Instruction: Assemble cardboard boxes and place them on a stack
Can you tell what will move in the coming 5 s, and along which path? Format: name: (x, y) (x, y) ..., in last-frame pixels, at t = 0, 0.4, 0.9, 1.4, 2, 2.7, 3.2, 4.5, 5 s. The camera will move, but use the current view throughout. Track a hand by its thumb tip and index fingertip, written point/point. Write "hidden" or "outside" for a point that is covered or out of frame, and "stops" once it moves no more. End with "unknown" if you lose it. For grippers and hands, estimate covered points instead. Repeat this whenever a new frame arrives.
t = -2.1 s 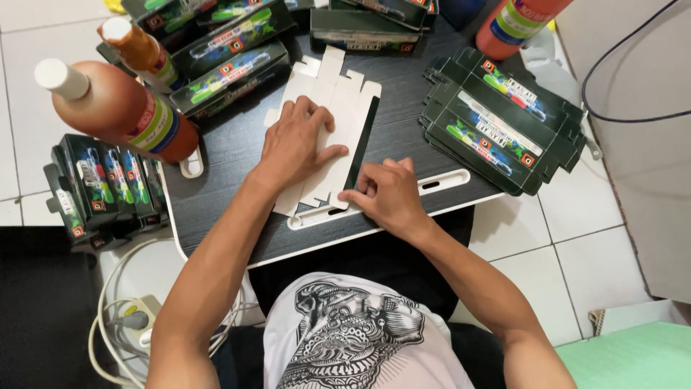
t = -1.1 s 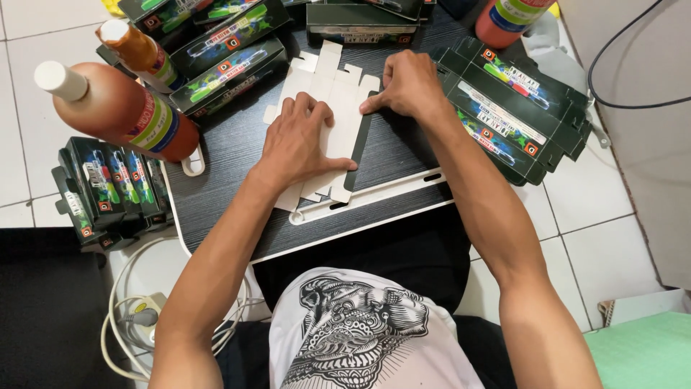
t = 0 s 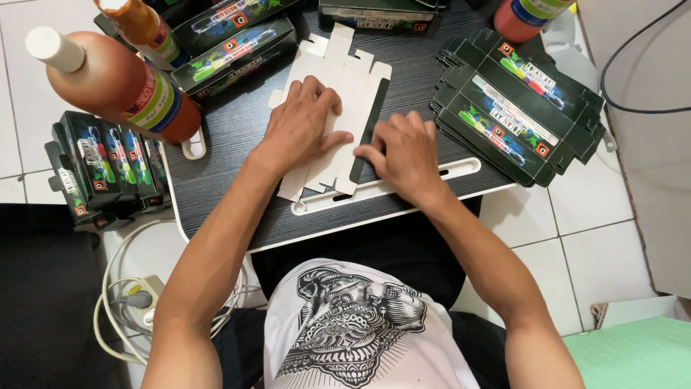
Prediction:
flat dark green printed box blank with white inside: (329, 112) (330, 114) (331, 113) (331, 114) (326, 115) (320, 114) (328, 122) (338, 125) (336, 122)
left hand: (350, 138)/(334, 113) (351, 141)/(336, 115) (353, 142)/(336, 113) (352, 143)/(336, 114) (354, 123)/(335, 116) (375, 132)/(363, 136) (346, 126)/(341, 89) (357, 136)/(354, 101) (357, 133)/(353, 98)
right hand: (356, 153)/(380, 153) (347, 181)/(378, 171) (364, 123)/(397, 94) (369, 91)/(406, 82) (368, 75)/(396, 78) (370, 60)/(388, 81) (352, 95)/(360, 78) (370, 80)/(392, 76) (364, 103)/(385, 100)

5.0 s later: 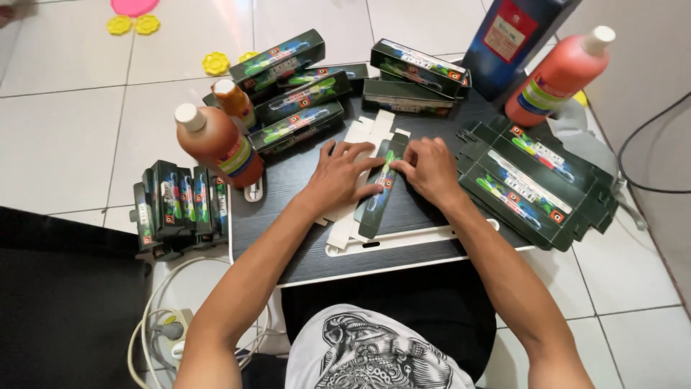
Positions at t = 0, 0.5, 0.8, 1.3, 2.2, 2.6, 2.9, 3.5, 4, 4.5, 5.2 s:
left hand: (384, 189)/(382, 161) (381, 183)/(382, 160) (381, 182)/(382, 161) (374, 210)/(382, 164) (378, 230)/(381, 164) (377, 229)/(380, 164) (377, 230)/(381, 164) (375, 233)/(382, 165) (373, 234)/(382, 167) (392, 204)/(380, 150) (392, 183)/(379, 178)
right hand: (391, 166)/(409, 165) (382, 205)/(403, 199) (375, 217)/(401, 203) (380, 206)/(409, 187) (394, 151)/(412, 154) (384, 180)/(406, 183) (378, 211)/(401, 214) (383, 197)/(410, 184) (394, 155)/(419, 153) (398, 141)/(420, 150) (406, 128)/(419, 150)

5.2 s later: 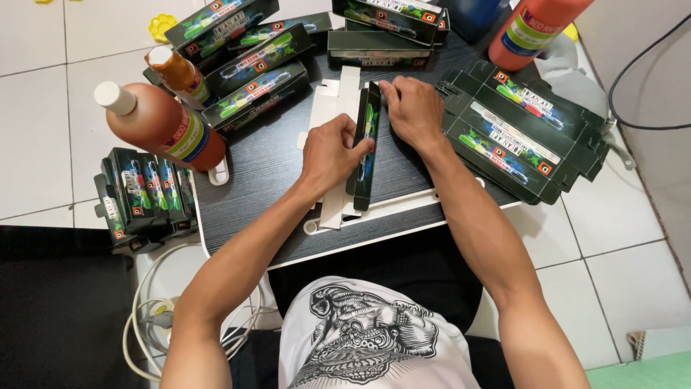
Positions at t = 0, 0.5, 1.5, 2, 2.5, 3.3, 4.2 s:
left hand: (371, 145)/(356, 142) (347, 128)/(331, 121) (350, 160)/(350, 123) (350, 158)/(348, 126) (350, 162)/(349, 126) (353, 188)/(350, 126) (351, 191)/(352, 121)
right hand: (382, 82)/(398, 105) (360, 106)/(374, 95) (361, 100)/(386, 101) (361, 135)/(386, 139) (358, 185)/(384, 190) (358, 156)/(386, 141) (359, 97)/(386, 109)

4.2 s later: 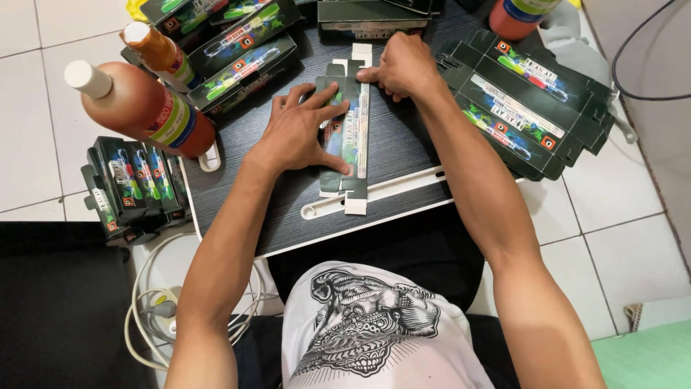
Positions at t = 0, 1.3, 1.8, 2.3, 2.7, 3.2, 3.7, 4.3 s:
flat dark green printed box blank with white inside: (344, 130) (345, 132) (343, 134) (365, 137) (371, 96) (331, 114) (332, 139) (344, 135)
left hand: (349, 177)/(348, 103) (350, 180)/(345, 108) (339, 112)/(325, 63) (347, 102)/(304, 53) (362, 144)/(371, 120) (349, 140)/(352, 112) (349, 132)/(350, 114) (363, 161)/(358, 113)
right hand: (354, 77)/(383, 89) (357, 179)/(389, 180) (357, 174)/(379, 162) (408, 139)/(408, 134) (419, 66)/(418, 62) (409, 27)/(409, 35) (354, 120)/(358, 94) (363, 83)/(387, 88)

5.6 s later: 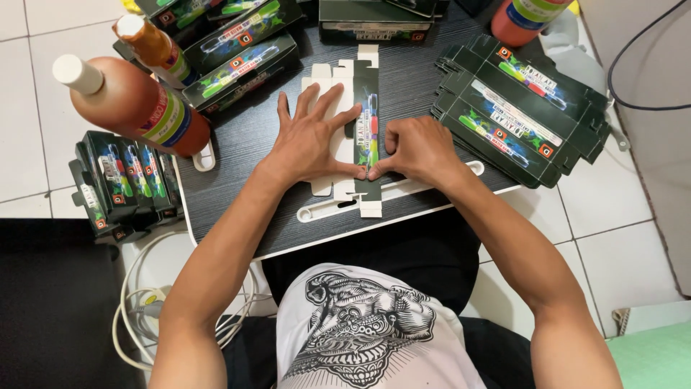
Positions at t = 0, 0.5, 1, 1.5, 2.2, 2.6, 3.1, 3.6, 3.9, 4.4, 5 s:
flat dark green printed box blank with white inside: (345, 132) (347, 131) (346, 134) (347, 133) (348, 135) (343, 133) (331, 127) (355, 131) (373, 89) (378, 77) (347, 115)
left hand: (369, 178)/(359, 111) (369, 179)/(360, 111) (365, 182)/(361, 111) (366, 180)/(361, 109) (370, 181)/(358, 114) (356, 136)/(359, 123) (370, 131)/(365, 117) (338, 110)/(338, 107) (319, 88)/(291, 58) (328, 112)/(329, 103) (345, 164)/(346, 167)
right hand: (369, 179)/(395, 156) (366, 153)/(392, 129) (361, 102)/(394, 99) (363, 75)/(392, 93) (368, 174)/(400, 162) (360, 140)/(366, 130) (364, 117)/(366, 121) (392, 126)/(395, 130) (423, 109)/(419, 102) (393, 73)/(400, 67) (418, 66)/(423, 49)

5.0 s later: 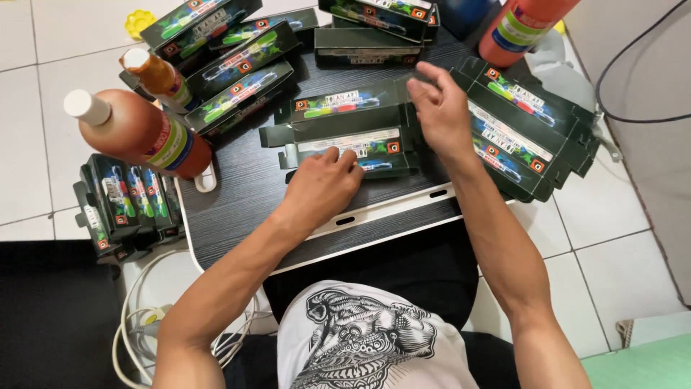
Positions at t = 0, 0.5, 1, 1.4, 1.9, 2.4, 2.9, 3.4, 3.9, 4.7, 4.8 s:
flat dark green printed box blank with white inside: (345, 130) (340, 125) (340, 123) (344, 123) (340, 120) (328, 135) (330, 137) (338, 132) stops
left hand: (344, 176)/(345, 180) (362, 169)/(362, 161) (352, 172)/(325, 160) (335, 182)/(308, 162) (359, 186)/(340, 150) (340, 157)/(340, 128) (352, 164)/(332, 129) (343, 177)/(323, 127) (329, 196)/(324, 127) (329, 204)/(325, 130) (336, 197)/(324, 130)
right hand: (411, 82)/(416, 66) (366, 164)/(370, 157) (362, 161)/(380, 138) (386, 159)/(398, 127) (380, 148)/(389, 143) (349, 136)/(360, 111) (349, 152)/(357, 115) (361, 147)/(363, 106) (371, 138)/(370, 96) (385, 124)/(380, 96) (379, 131)/(377, 98)

